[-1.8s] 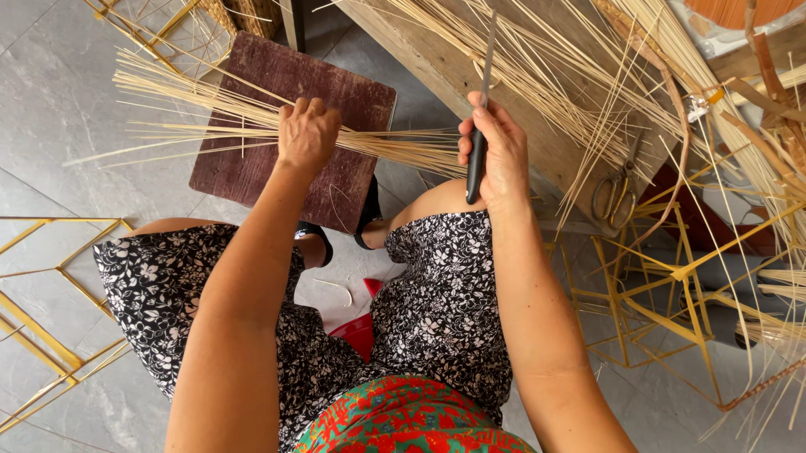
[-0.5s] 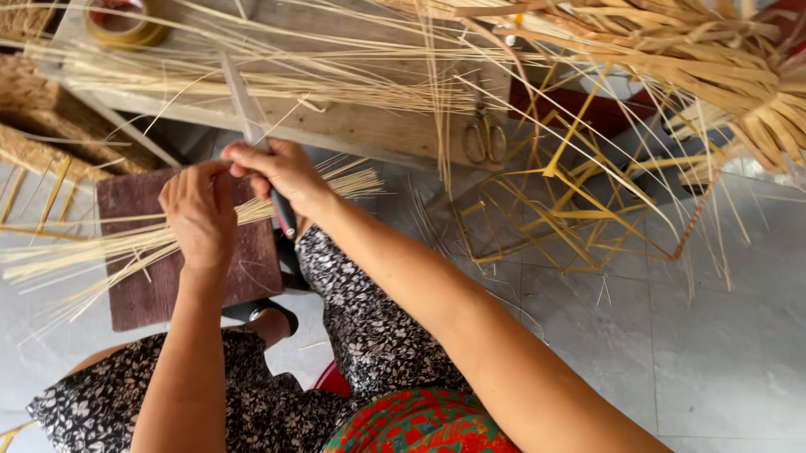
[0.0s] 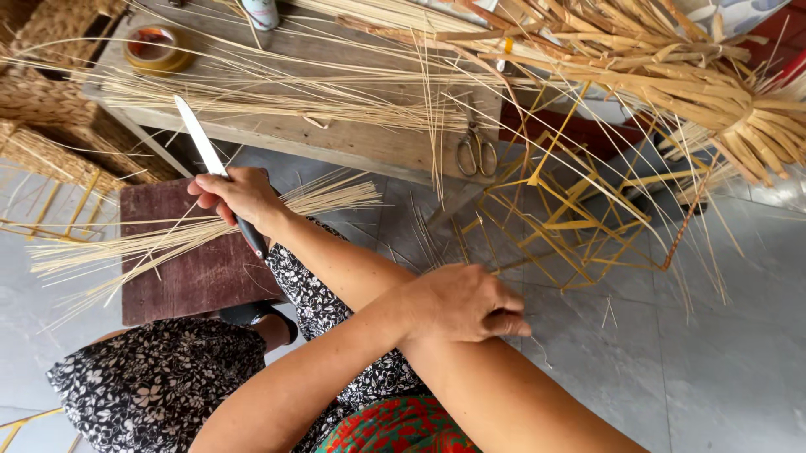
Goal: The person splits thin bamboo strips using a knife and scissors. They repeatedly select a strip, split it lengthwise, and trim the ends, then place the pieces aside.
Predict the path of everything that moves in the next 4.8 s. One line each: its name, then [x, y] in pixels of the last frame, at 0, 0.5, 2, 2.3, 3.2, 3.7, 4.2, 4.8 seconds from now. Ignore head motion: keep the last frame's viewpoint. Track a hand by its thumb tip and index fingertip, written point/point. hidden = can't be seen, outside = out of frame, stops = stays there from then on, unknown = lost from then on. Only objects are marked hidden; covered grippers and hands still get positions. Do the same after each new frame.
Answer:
black-handled knife: [220, 179] [217, 178] [216, 181] [274, 149] [473, 173] [380, 245] [303, 379] [382, 285]
thin bamboo strip: [161, 242] [156, 239] [135, 257] [165, 205] [238, 335] [209, 386] [271, 424] [289, 420]
left hand: [523, 335]/[502, 325] [528, 373]/[487, 352] [468, 368]/[430, 358] [157, 303]/[138, 285] [225, 367]/[207, 332] [213, 442]/[230, 414] outside/[280, 442] outside
right hand: [190, 170]/[185, 183] [187, 169]/[180, 183] [182, 168]/[178, 184] [264, 135]/[251, 146] [488, 126]/[480, 140] [372, 242]/[363, 239] [299, 393]/[267, 368] [368, 277]/[346, 253]

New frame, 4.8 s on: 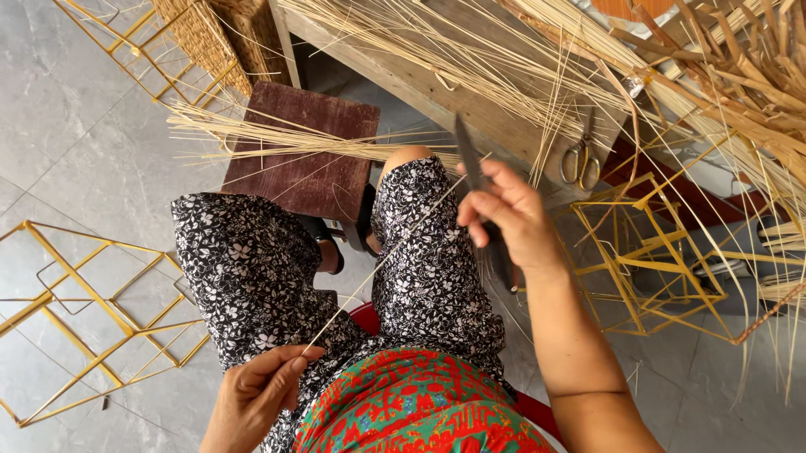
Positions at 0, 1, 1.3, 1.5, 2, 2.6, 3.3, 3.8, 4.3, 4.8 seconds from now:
black-handled knife: [485, 208] [446, 222] [579, 151] [566, 176] [414, 232] [465, 193] [442, 225] [469, 215] [400, 265] [447, 226]
thin bamboo strip: [346, 302] [363, 274] [344, 306] [315, 267] [356, 269] [368, 277] [361, 278] [242, 268] [363, 246] [362, 264]
left hand: [299, 361]/[317, 351] [330, 321]/[344, 317] [312, 337]/[329, 331] [302, 306]/[322, 297] [344, 292]/[359, 288] [336, 321]/[350, 319] [339, 313]/[354, 311] [235, 280]/[240, 261] [338, 269]/[339, 247] [346, 292]/[349, 268]
right hand: [477, 196]/[464, 170] [441, 217]/[429, 194] [579, 134]/[577, 114] [564, 148]/[562, 123] [401, 236]/[384, 208] [457, 184]/[446, 169] [436, 220]/[423, 190] [465, 204]/[447, 194] [398, 258]/[373, 226] [447, 215]/[423, 184]

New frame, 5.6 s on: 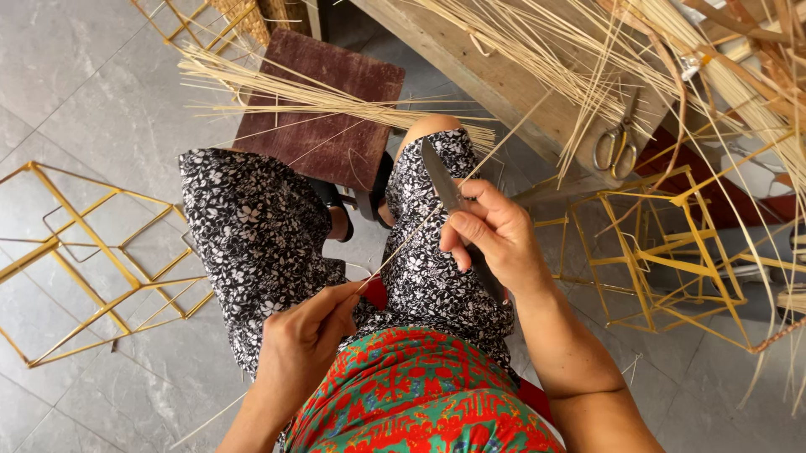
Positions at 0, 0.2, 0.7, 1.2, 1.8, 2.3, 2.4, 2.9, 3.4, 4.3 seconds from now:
black-handled knife: [461, 216] [491, 207] [586, 168] [427, 244] [526, 197] [578, 175] [527, 244] [448, 234] [528, 190] [505, 167]
thin bamboo strip: [375, 273] [380, 273] [355, 283] [377, 265] [385, 273] [342, 274] [348, 265] [368, 266] [361, 278] [22, 277]
left hand: [350, 303]/[358, 283] [335, 316]/[343, 295] [313, 321]/[326, 304] [356, 289]/[366, 272] [336, 312]/[348, 293] [324, 299]/[334, 282] [333, 289]/[341, 272] [349, 293]/[357, 281] [315, 317]/[325, 300] [39, 269]/[32, 268]
right hand: [457, 215]/[447, 190] [485, 199]/[475, 175] [580, 154]/[577, 126] [429, 250]/[412, 218] [521, 188]/[516, 159] [569, 165]/[567, 139] [511, 207]/[505, 168] [439, 233]/[425, 198] [524, 174]/[517, 146] [498, 153]/[494, 136]

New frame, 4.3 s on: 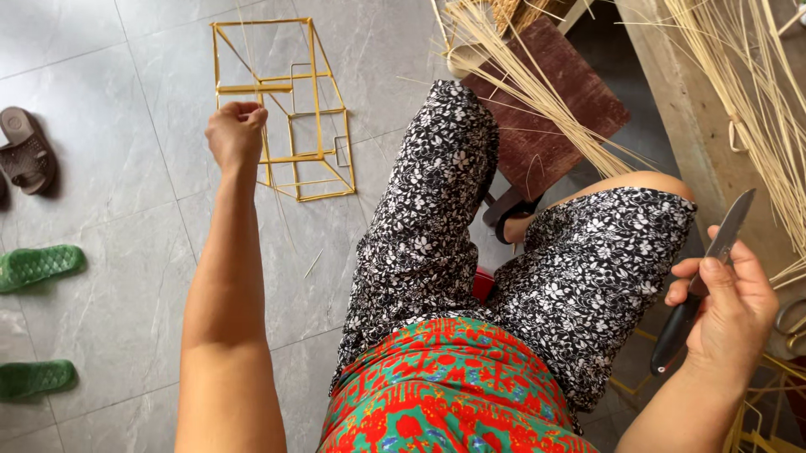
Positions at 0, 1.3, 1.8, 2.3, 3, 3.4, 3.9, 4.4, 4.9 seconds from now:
black-handled knife: [701, 279] [701, 247] [712, 136] [741, 145] [690, 116] [661, 65] [741, 70] [748, 67] outside
thin bamboo strip: [259, 113] hidden hidden [328, 88] [328, 88] [328, 88] [328, 88] hidden hidden
thin bamboo strip: hidden hidden hidden [514, 70] outside [640, 22] [619, 31] [669, 28] [598, 25]
left hand: [261, 112]/[255, 108] [283, 76]/[272, 59] [526, 104]/[516, 110] [538, 109]/[530, 115] [557, 26]/[568, 24] [594, 56]/[600, 67] [565, 46]/[569, 40] [640, 27]/[649, 26] [566, 7]/[567, 11]
right hand: [705, 262]/[711, 244] [709, 225]/[708, 197] [734, 105]/[726, 94] [768, 119]/[763, 105] [696, 86]/[706, 59] [655, 34]/outside [750, 34]/[749, 15] [761, 36]/[762, 17] outside

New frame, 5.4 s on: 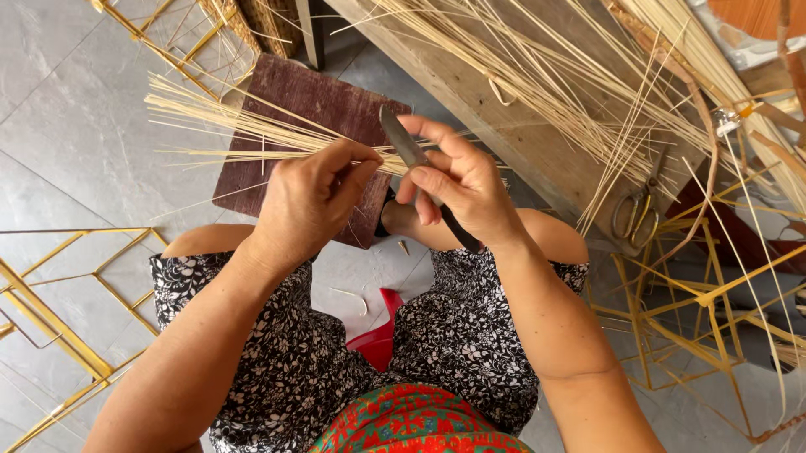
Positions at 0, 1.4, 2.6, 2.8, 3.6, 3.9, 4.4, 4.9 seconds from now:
black-handled knife: [428, 176] [465, 160] [408, 191] [436, 156] [460, 165] [481, 156] [592, 143] [435, 175]
thin bamboo strip: [371, 157] [385, 142] [335, 72] [388, 105] [413, 145] [407, 154] [356, 154] [401, 145]
left hand: [365, 167]/[367, 156] [360, 151]/[363, 144] [305, 78]/[302, 75] [350, 109]/[350, 107] [395, 160]/[404, 154] [380, 167]/[390, 160] [315, 152]/[330, 150] [380, 159]/[389, 149]
right hand: [421, 169]/[411, 124] [459, 145]/[460, 96] [398, 183]/[383, 130] [428, 139]/[422, 89] [449, 148]/[444, 110] [471, 130]/[465, 111] [618, 105]/[625, 85] [424, 158]/[417, 122]

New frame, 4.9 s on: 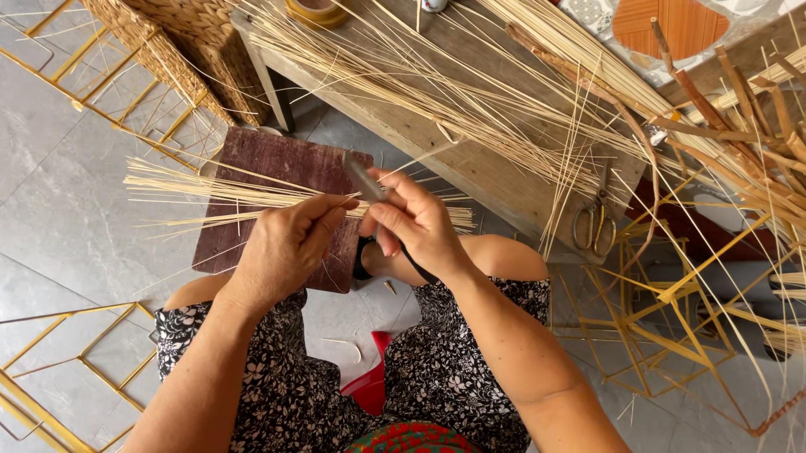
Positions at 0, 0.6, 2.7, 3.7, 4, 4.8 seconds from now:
black-handled knife: [390, 216] [506, 174] [441, 317] [417, 308] [419, 312] [410, 312]
thin bamboo strip: [356, 195] [343, 206] hidden outside outside outside
yellow wire basket frame: [66, 377] [66, 377] [66, 377] [66, 377] [50, 404] [107, 415]
left hand: [337, 210]/[346, 199] [294, 209]/[309, 203] unknown
right hand: [378, 203]/[368, 173] [511, 144]/[509, 127] [429, 287]/[417, 276] [403, 277]/[390, 267] [403, 279]/[390, 269] [394, 283]/[383, 275]

